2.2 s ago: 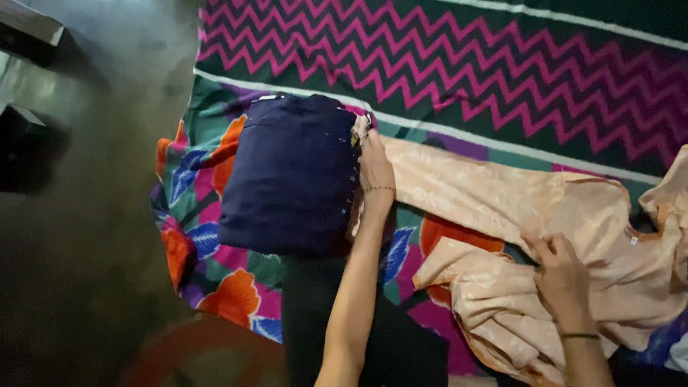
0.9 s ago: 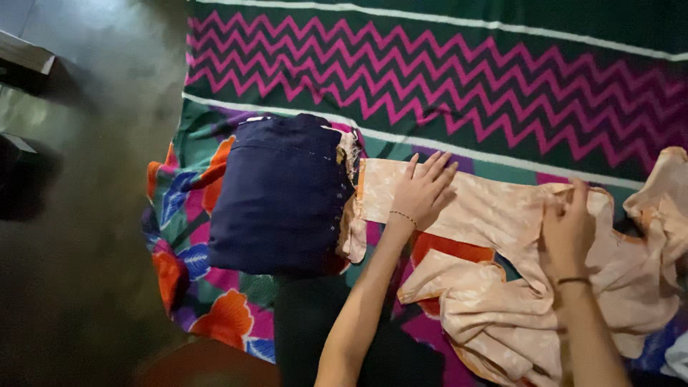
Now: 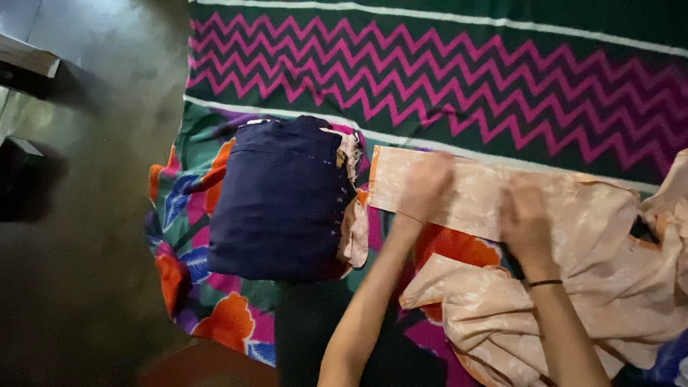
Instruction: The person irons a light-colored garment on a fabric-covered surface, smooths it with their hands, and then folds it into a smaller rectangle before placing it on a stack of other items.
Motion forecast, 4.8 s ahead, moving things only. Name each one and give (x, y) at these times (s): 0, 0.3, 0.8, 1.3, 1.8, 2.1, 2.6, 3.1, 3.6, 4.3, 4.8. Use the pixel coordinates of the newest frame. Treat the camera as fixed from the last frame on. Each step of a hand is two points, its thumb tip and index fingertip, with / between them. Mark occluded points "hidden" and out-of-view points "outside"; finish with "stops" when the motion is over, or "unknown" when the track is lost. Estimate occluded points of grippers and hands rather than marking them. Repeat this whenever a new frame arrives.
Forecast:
green electric iron: hidden hidden outside outside outside (660, 200) (537, 199) (526, 221) (440, 170) (472, 176) (560, 215)
left hand: (452, 182)/(452, 164) (452, 189)/(448, 154) (442, 164)/(431, 134) (553, 246)/(590, 227) outside (451, 190)/(458, 159) (417, 196)/(400, 141) (431, 137)/(421, 138) (390, 175)/(387, 172) (437, 171)/(435, 150) (465, 188)/(452, 152)
right hand: (504, 202)/(509, 182) (485, 210)/(502, 179) (590, 236)/(635, 216) outside outside (667, 216)/outside (517, 183)/(541, 168) (522, 219)/(517, 189) (421, 166)/(436, 147) (449, 164)/(469, 151) (536, 204)/(551, 189)

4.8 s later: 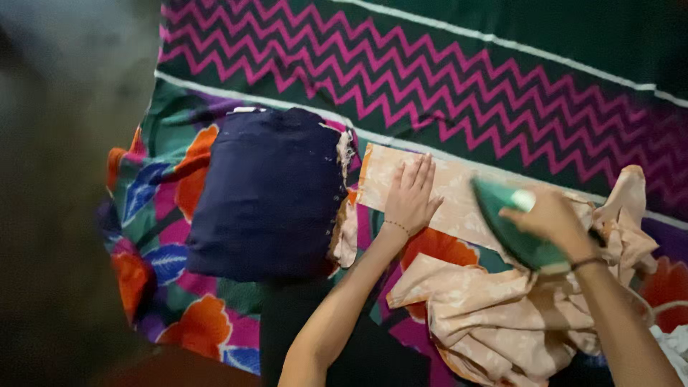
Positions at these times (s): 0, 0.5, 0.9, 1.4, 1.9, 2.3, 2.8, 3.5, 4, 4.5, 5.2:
peach patterned tunic: (543, 285) (543, 285) (543, 285) (543, 285) (543, 285) (543, 285) (543, 285) (543, 285) (551, 280) (522, 267) (527, 232)
green electric iron: (521, 224) (550, 225) (555, 244) (536, 254) (526, 222) (610, 262) outside outside outside stops
left hand: (442, 198)/(431, 162) (441, 199)/(429, 161) (435, 197)/(425, 160) (432, 193)/(425, 158) (430, 198)/(427, 165) (511, 256)/(539, 226) (575, 259)/(584, 229) (559, 246)/(553, 213) (524, 263)/(490, 244) (464, 174)/(453, 144) (452, 249)/(441, 241)
right hand: (503, 214)/(515, 199) (536, 206)/(552, 208) (542, 227)/(558, 206) (523, 250)/(535, 234) (506, 202)/(519, 192) (592, 261)/(613, 269) outside (647, 264)/(681, 297) (583, 267)/(606, 290) (596, 243)/(588, 249) (559, 250)/(557, 243)

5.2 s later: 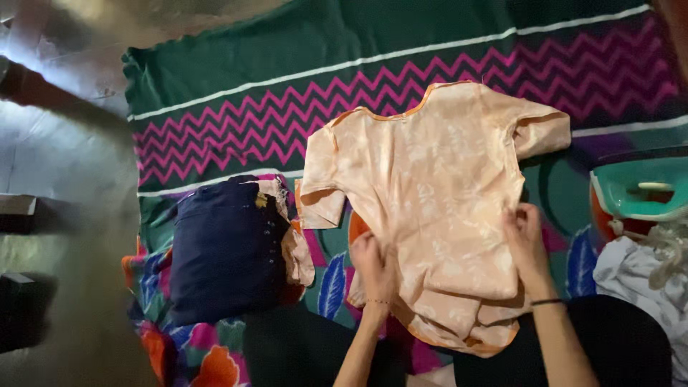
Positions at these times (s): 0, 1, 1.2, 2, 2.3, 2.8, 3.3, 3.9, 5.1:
peach patterned tunic: (435, 210) (436, 204) (428, 201) (414, 227) (415, 220) (423, 214) (456, 276) (429, 261) (421, 219)
left hand: (390, 247)/(379, 245) (367, 224)/(370, 214) (382, 231)/(380, 215) (339, 226)/(329, 220) (372, 213)/(361, 200) (367, 227)/(321, 216) (344, 272)/(340, 290) (319, 232)/(304, 238) (329, 208)/(311, 205)
right hand: (504, 213)/(510, 207) (503, 197)/(501, 196) (464, 226)/(465, 203) (522, 214)/(540, 234) (456, 213)/(475, 182) (499, 219)/(508, 205) (531, 245)/(520, 244) (510, 294)/(511, 289) (497, 172)/(512, 171)

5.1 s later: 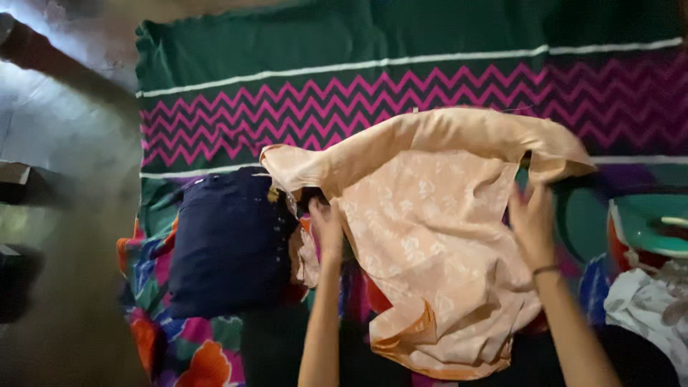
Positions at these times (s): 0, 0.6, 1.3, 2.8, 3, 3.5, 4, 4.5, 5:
peach patterned tunic: (430, 226) (438, 236) (430, 225) (431, 248) (432, 236) (430, 251) (436, 249) stops
left hand: (335, 201)/(315, 197) (343, 240)/(345, 241) (310, 171)/(306, 166) (333, 240)/(315, 244) (352, 253)/(348, 253) (337, 262)/(314, 248) (371, 181)/(365, 155) (429, 251)/(427, 214) (514, 264)/(528, 223)
right hand: (512, 186)/(525, 187) (534, 277)/(536, 267) (542, 156)/(581, 135) (475, 269)/(485, 249) (519, 254)/(543, 253) (533, 270)/(529, 264) (470, 175)/(481, 150) (449, 252)/(443, 222) (523, 232)/(528, 225)

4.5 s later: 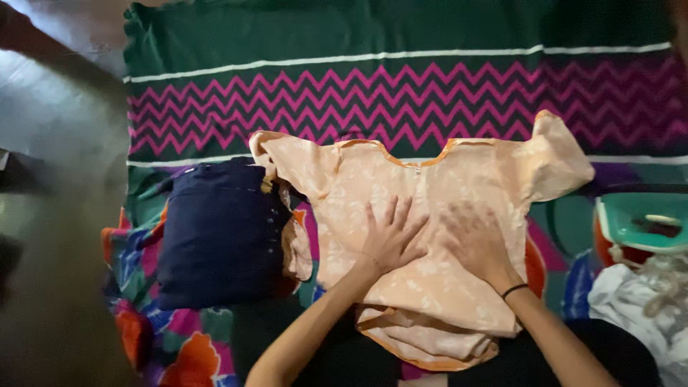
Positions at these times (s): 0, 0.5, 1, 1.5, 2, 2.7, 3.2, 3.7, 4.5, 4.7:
peach patterned tunic: (421, 247) (421, 247) (421, 247) (421, 247) (421, 247) (421, 247) (421, 247) (421, 247) (433, 247) (432, 235)
green electric iron: (647, 220) (647, 220) (621, 188) (527, 245) (521, 240) (498, 249) (520, 210) (498, 255) (514, 253) (488, 256)
left hand: (424, 247)/(423, 210) (507, 261)/(522, 221) (496, 237)/(499, 205) (475, 219)/(467, 186) (434, 213)/(421, 186) (416, 228)/(400, 204) (411, 231)/(400, 198) (399, 219)/(394, 192) (504, 150)/(485, 145) (500, 135)/(500, 127)
right hand: (443, 248)/(439, 219) (516, 230)/(521, 223) (629, 194)/(635, 201) (533, 243)/(544, 226) (531, 248)/(529, 235) (507, 261)/(500, 242) (507, 215)/(510, 198) (490, 264)/(494, 247) (502, 250)/(515, 236) (484, 252)/(495, 236)

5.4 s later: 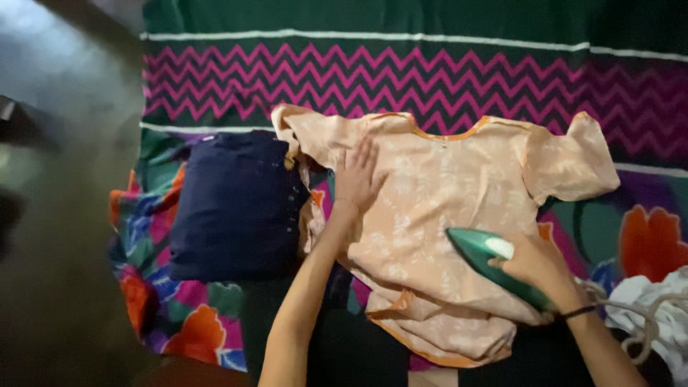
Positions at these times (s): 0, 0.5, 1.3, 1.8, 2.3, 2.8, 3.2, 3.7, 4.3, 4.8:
peach patterned tunic: (439, 226) (439, 226) (439, 226) (439, 226) (439, 226) (440, 226) (441, 228) (440, 228) (429, 231) (435, 247)
green electric iron: (500, 267) (547, 241) (506, 221) (453, 215) (403, 202) (391, 228) (377, 203) (374, 207) (396, 232) (483, 190)
left hand: (387, 174)/(375, 142) (354, 193)/(345, 196) (389, 269)/(390, 201) (373, 270)/(360, 195) (383, 268)/(355, 219) (337, 152)/(336, 157) (331, 152)/(330, 148) (332, 150)/(332, 150) (326, 162)/(307, 152) (387, 209)/(356, 183)
right hand: (493, 262)/(508, 244) (536, 231)/(560, 235) (494, 212)/(508, 201) (445, 215)/(453, 199) (394, 197)/(406, 184) (393, 221)/(392, 210) (368, 194)/(379, 183) (372, 199)/(382, 192) (404, 230)/(398, 218) (488, 184)/(490, 183)

